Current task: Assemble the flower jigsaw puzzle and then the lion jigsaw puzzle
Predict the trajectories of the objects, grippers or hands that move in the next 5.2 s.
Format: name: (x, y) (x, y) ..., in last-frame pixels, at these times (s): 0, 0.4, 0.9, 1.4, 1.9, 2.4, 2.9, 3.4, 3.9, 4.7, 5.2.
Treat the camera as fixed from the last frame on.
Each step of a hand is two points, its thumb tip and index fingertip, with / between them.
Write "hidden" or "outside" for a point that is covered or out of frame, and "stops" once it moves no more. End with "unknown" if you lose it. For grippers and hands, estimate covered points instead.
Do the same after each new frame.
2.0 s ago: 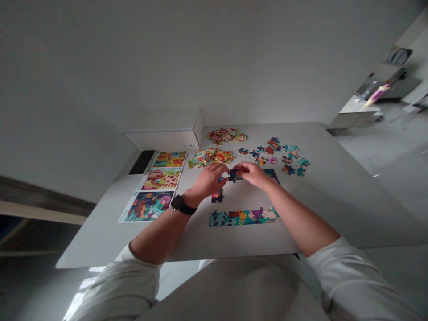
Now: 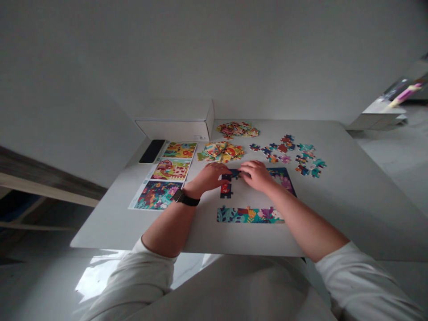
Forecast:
blue puzzle piece with orange flower: hidden hidden hidden hidden hidden (296, 146) (275, 152) (244, 173) (243, 171) (243, 175) (241, 175)
left hand: (227, 180)/(231, 175) (230, 182)/(236, 176) (231, 184)/(234, 177) (230, 176)/(232, 172) (230, 174)/(232, 173) (230, 175)/(233, 172) (238, 178)/(240, 172) (247, 177)/(241, 176) (243, 169)/(236, 171) (245, 174)/(239, 174) (240, 169)/(237, 170)
right hand: (243, 174)/(237, 172) (283, 144)/(280, 141) (285, 166)/(279, 165) (274, 176)/(270, 171) (299, 147)/(298, 144) (294, 151)/(293, 144) (279, 149)/(278, 141) (246, 175)/(244, 167) (247, 171)/(246, 166) (246, 172)/(242, 169) (249, 178)/(243, 172)

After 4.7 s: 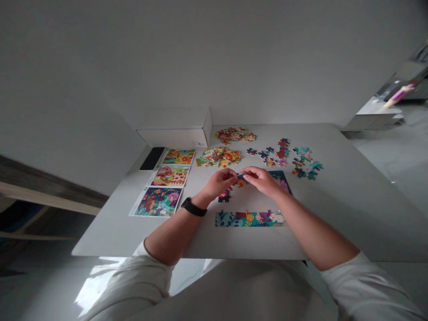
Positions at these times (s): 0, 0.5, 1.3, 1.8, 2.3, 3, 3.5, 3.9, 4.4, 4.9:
left hand: (241, 179)/(236, 178) (237, 174)/(234, 175) (233, 185)/(237, 178) (227, 184)/(237, 179) (226, 184)/(236, 177) (234, 185)/(237, 178) (234, 187)/(238, 178) (232, 187)/(236, 177) (221, 201)/(228, 180) (225, 199)/(229, 178)
right hand: (243, 176)/(239, 174) (246, 182)/(240, 176) (249, 180)/(243, 177) (247, 179)/(241, 178) (246, 178)/(239, 173) (246, 179)/(240, 174) (250, 179)/(244, 179) (257, 177)/(250, 169) (284, 208)/(273, 183) (284, 207)/(273, 182)

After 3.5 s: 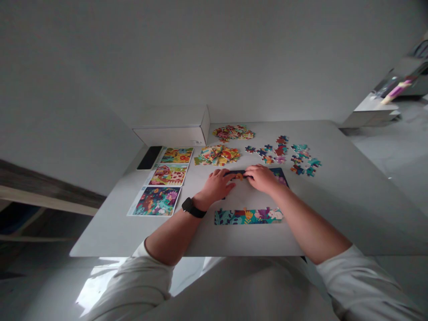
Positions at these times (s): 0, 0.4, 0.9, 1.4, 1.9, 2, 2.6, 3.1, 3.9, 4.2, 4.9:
left hand: (233, 185)/(237, 176) (231, 185)/(235, 175) (220, 200)/(227, 178) (224, 197)/(228, 176) (224, 209)/(232, 177) (225, 208)/(232, 177) (230, 203)/(234, 177) (230, 176)/(230, 169) stops
right hand: (248, 177)/(242, 177) (256, 175)/(248, 166) (283, 205)/(272, 180) (283, 204)/(272, 179) (282, 204)/(273, 179) (283, 204)/(273, 179) (283, 196)/(275, 176) (319, 169)/(314, 162) (325, 172)/(318, 167) (317, 169)/(314, 166) (284, 165)/(279, 161)

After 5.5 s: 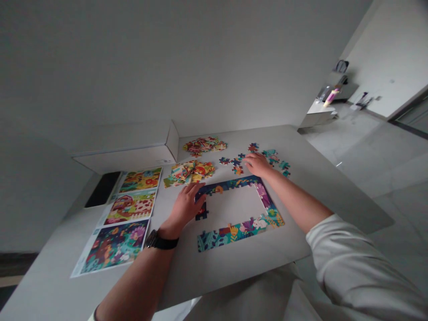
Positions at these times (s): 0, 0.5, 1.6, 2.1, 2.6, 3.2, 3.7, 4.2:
red and teal edge puzzle piece: hidden hidden hidden (263, 149) (248, 165) (207, 216) (202, 224) (201, 227)
left hand: (204, 194)/(206, 185) (201, 192)/(203, 184) (199, 191)/(201, 183) (199, 191)/(201, 183) (198, 188)/(199, 183) (208, 217)/(203, 213) (202, 226)/(200, 222) (202, 224)/(200, 213)
right hand: (245, 164)/(241, 163) (257, 152)/(251, 148) (258, 157)/(258, 151) (261, 154)/(260, 151) (248, 164)/(253, 160) (210, 213)/(211, 208) (210, 222)/(208, 219) (209, 222)/(207, 217)

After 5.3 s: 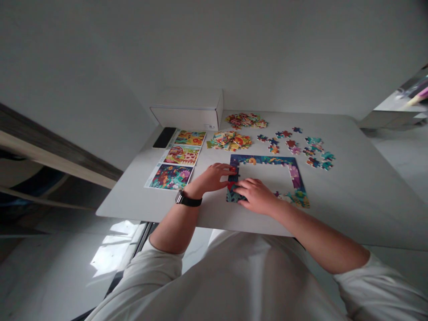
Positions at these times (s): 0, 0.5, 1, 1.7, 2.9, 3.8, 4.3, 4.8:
left hand: (230, 182)/(237, 174) (230, 183)/(235, 179) (234, 193)/(237, 167) (233, 182)/(237, 162) (235, 159)/(237, 155) stops
right hand: (239, 201)/(233, 193) (240, 201)/(232, 191) (298, 187)/(290, 171) (290, 187)/(285, 172) (302, 159)/(295, 155) (333, 160)/(331, 153) (331, 160)/(329, 157) (317, 154)/(311, 147)

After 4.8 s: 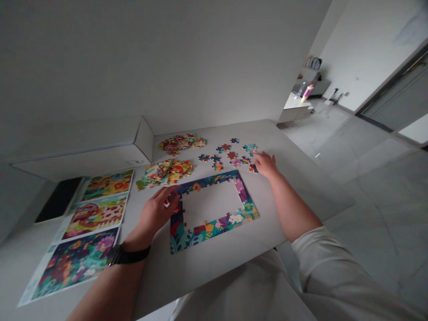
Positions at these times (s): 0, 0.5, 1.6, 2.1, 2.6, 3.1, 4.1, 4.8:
teal leafy puzzle piece: hidden hidden (254, 158) (265, 160) (265, 160) (265, 160) (262, 163) (262, 166)
right hand: (256, 160)/(251, 155) (256, 152)/(254, 148) (250, 159)/(245, 156) (239, 180)/(233, 179) (237, 182)/(233, 181) (236, 182)/(231, 183) (257, 162)/(250, 158) (260, 167)/(256, 162)

